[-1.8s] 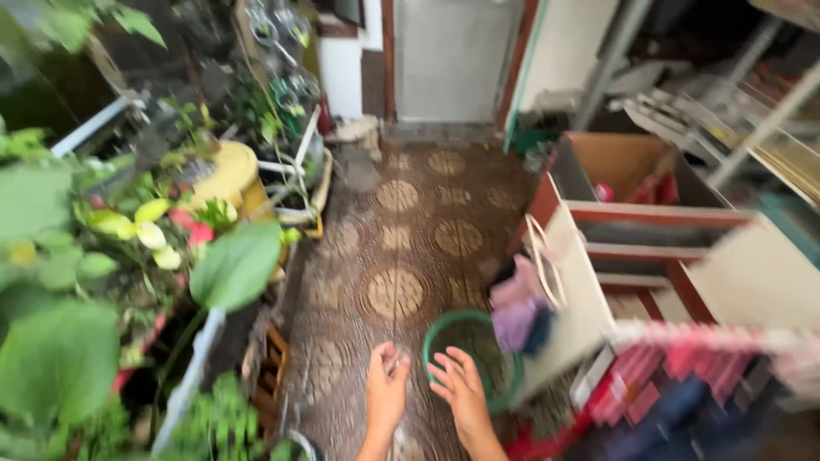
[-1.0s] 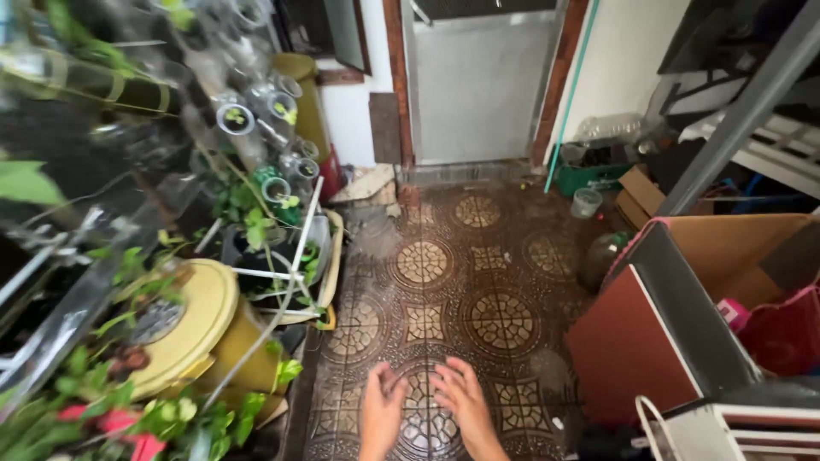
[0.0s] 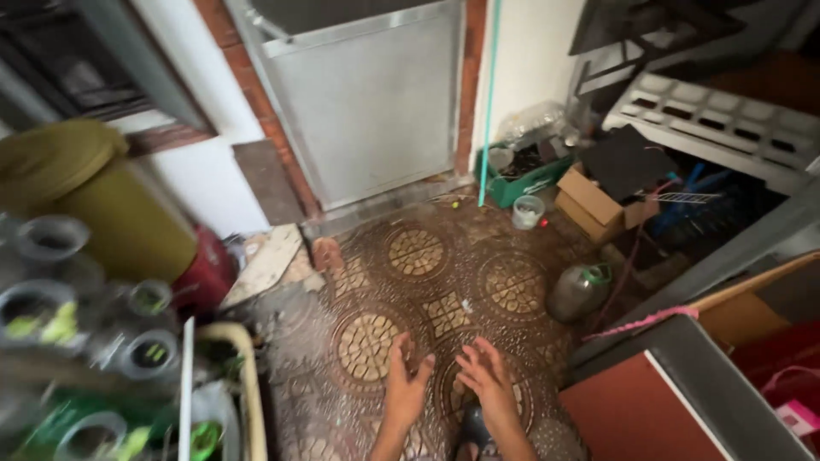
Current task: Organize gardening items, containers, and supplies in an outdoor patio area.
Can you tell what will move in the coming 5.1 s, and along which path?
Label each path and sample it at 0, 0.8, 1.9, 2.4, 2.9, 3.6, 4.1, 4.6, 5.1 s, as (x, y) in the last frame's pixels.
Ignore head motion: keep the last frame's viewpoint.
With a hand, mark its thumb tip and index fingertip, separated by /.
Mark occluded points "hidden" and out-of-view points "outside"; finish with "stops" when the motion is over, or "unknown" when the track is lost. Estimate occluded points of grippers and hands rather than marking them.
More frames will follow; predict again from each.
large clear plastic bottle: (532, 122) (532, 122) (532, 122) (532, 122) (541, 122) (520, 142) (529, 143) (566, 132) (616, 134)
left hand: (431, 355)/(406, 334) (485, 174)/(471, 168) (527, 94)/(521, 84) (535, 101)/(521, 98) (536, 112)/(525, 106) (522, 128)/(506, 138) unknown
right hand: (477, 351)/(478, 338) (520, 182)/(521, 180) (550, 106)/(552, 113) (548, 107)/(551, 118) (542, 123)/(548, 136) (532, 133)/(530, 148) (536, 145)/(537, 154) (537, 129)/(568, 137) (549, 128)/(596, 149)

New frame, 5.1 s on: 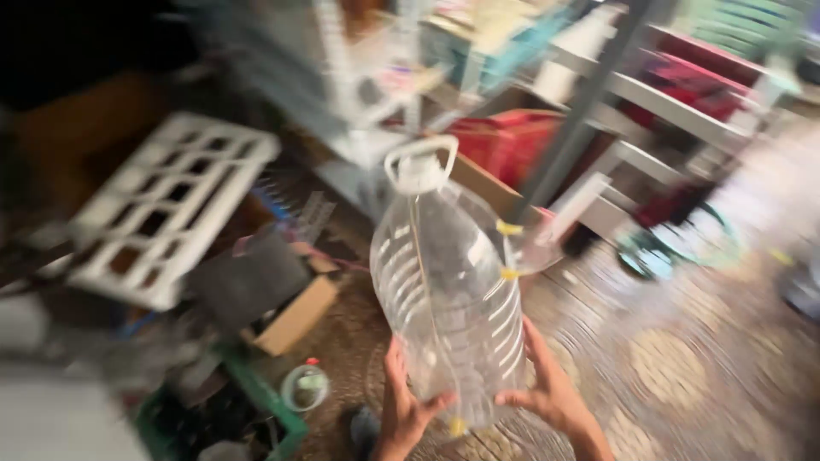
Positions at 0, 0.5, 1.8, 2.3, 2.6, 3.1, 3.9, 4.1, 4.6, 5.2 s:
large clear plastic bottle: (448, 297) (764, 311) outside outside outside outside outside outside outside outside
left hand: (454, 399)/(398, 336) (666, 405)/(630, 292) outside outside outside outside outside outside outside outside
right hand: (495, 405)/(523, 320) (706, 441)/(789, 389) outside outside outside outside outside outside outside outside

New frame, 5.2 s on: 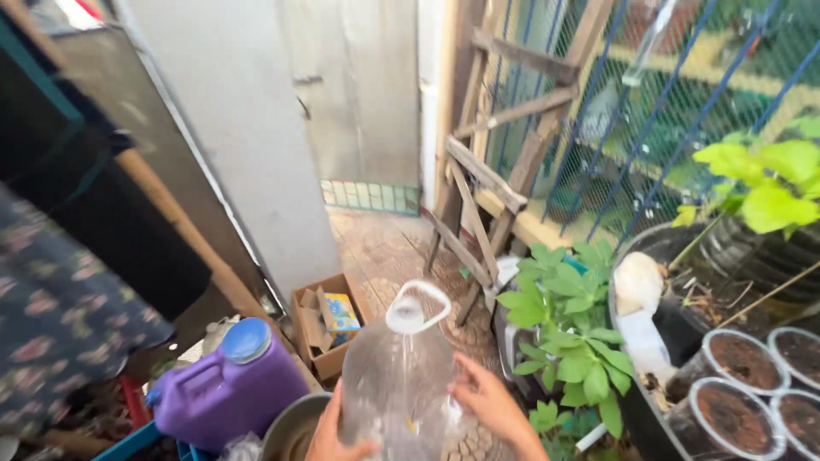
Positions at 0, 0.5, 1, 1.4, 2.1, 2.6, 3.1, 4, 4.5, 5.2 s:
large clear plastic bottle: (400, 391) (429, 276) (484, 228) (537, 200) (602, 180) (602, 180) (602, 180) hidden hidden hidden
left hand: (378, 442)/(342, 376) (414, 294)/(390, 258) (468, 234)/(458, 211) (495, 204)/(497, 187) (540, 195)/(548, 184) (561, 194)/(574, 186) (564, 205)/(582, 197) (469, 345)/(500, 368) outside outside
right hand: (449, 392)/(451, 356) (458, 291)/(471, 274) (499, 259)/(520, 255) (539, 229)/(566, 229) (600, 264)/(605, 273) (565, 301)/(567, 304) (574, 297)/(573, 311) (470, 410)/(473, 429) outside outside

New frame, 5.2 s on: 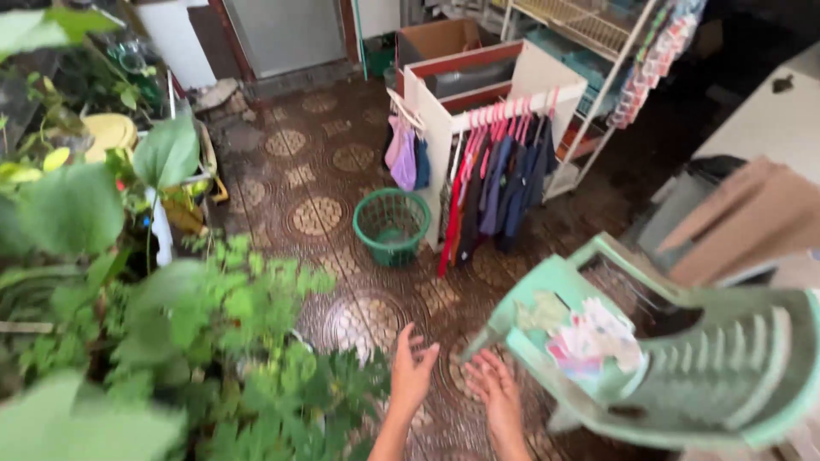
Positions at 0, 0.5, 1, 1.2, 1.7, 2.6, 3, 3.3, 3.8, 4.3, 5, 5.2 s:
left hand: (435, 344)/(410, 322) (379, 218)/(363, 213) (306, 148)/(305, 149) (281, 112)/(284, 123) (279, 61)/(280, 64) (293, 5)/outside outside outside outside outside outside (384, 10)/(381, 12)
right hand: (488, 362)/(482, 348) (425, 204)/(420, 201) (339, 129)/(336, 131) (321, 106)/(318, 109) (311, 65)/(309, 73) (317, 6)/(318, 10) outside/(341, 5) outside outside outside outside/(402, 1) (399, 13)/(406, 19)

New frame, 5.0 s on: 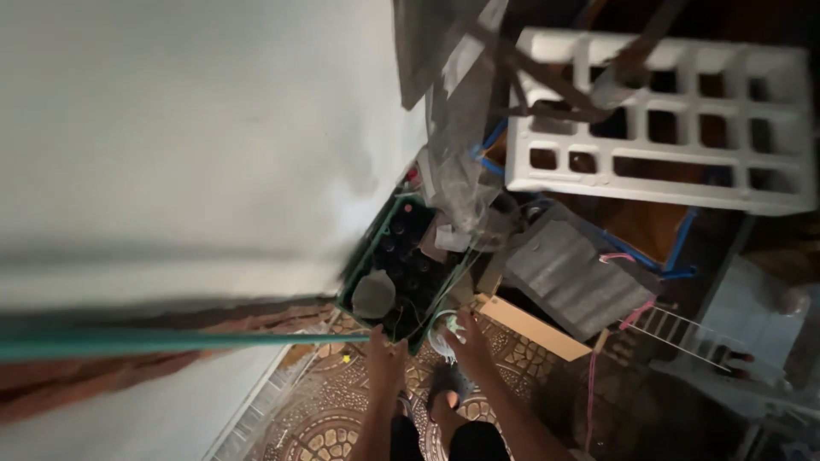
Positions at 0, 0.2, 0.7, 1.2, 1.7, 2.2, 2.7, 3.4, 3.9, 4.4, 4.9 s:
small white mesh net: (374, 295) (374, 295) (384, 289) (391, 292) (400, 317) (401, 324) (424, 304) (343, 405) outside outside outside
brown square board with screws: (438, 239) (438, 239) (446, 232) (458, 235) (432, 295) (436, 300) (474, 328) (434, 388) outside outside outside
left hand: (405, 339)/(380, 323) (397, 322)/(378, 308) (382, 297)/(358, 291) (375, 298)/(375, 300) (380, 301)/(379, 301) (378, 299)/(374, 300) (397, 305)/(395, 310) outside/(345, 460) outside outside outside
right hand: (443, 329)/(457, 310) (437, 303)/(452, 289) (423, 242)/(455, 233) (450, 246)/(462, 239) (441, 305)/(450, 293) (444, 314)/(451, 302) (486, 355)/(506, 343) (456, 403)/(468, 377) outside outside outside

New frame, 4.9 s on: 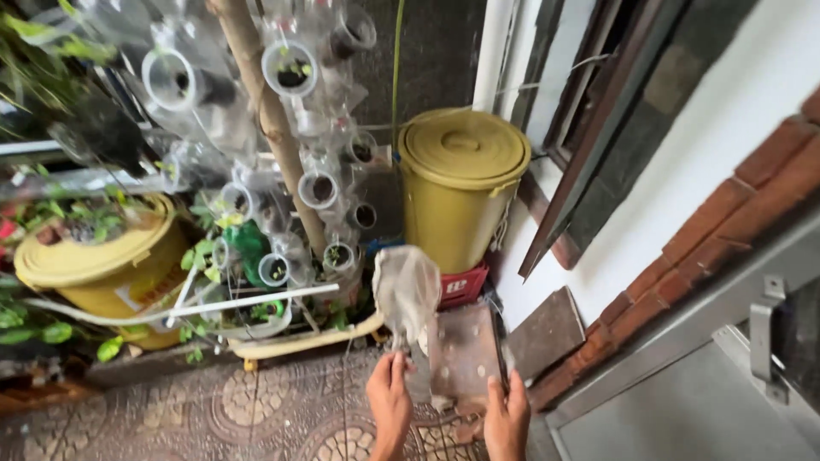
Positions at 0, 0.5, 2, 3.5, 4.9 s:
small white mesh net: (406, 291) (448, 165) (443, 109) hidden hidden
brown square board with screws: (465, 351) (481, 280) (466, 167) outside outside
left hand: (397, 358)/(406, 361) (436, 213)/(443, 219) (410, 167)/(404, 165) outside outside
right hand: (492, 382)/(502, 372) (500, 303)/(513, 295) (480, 180)/(483, 178) (140, 445)/(132, 442) outside

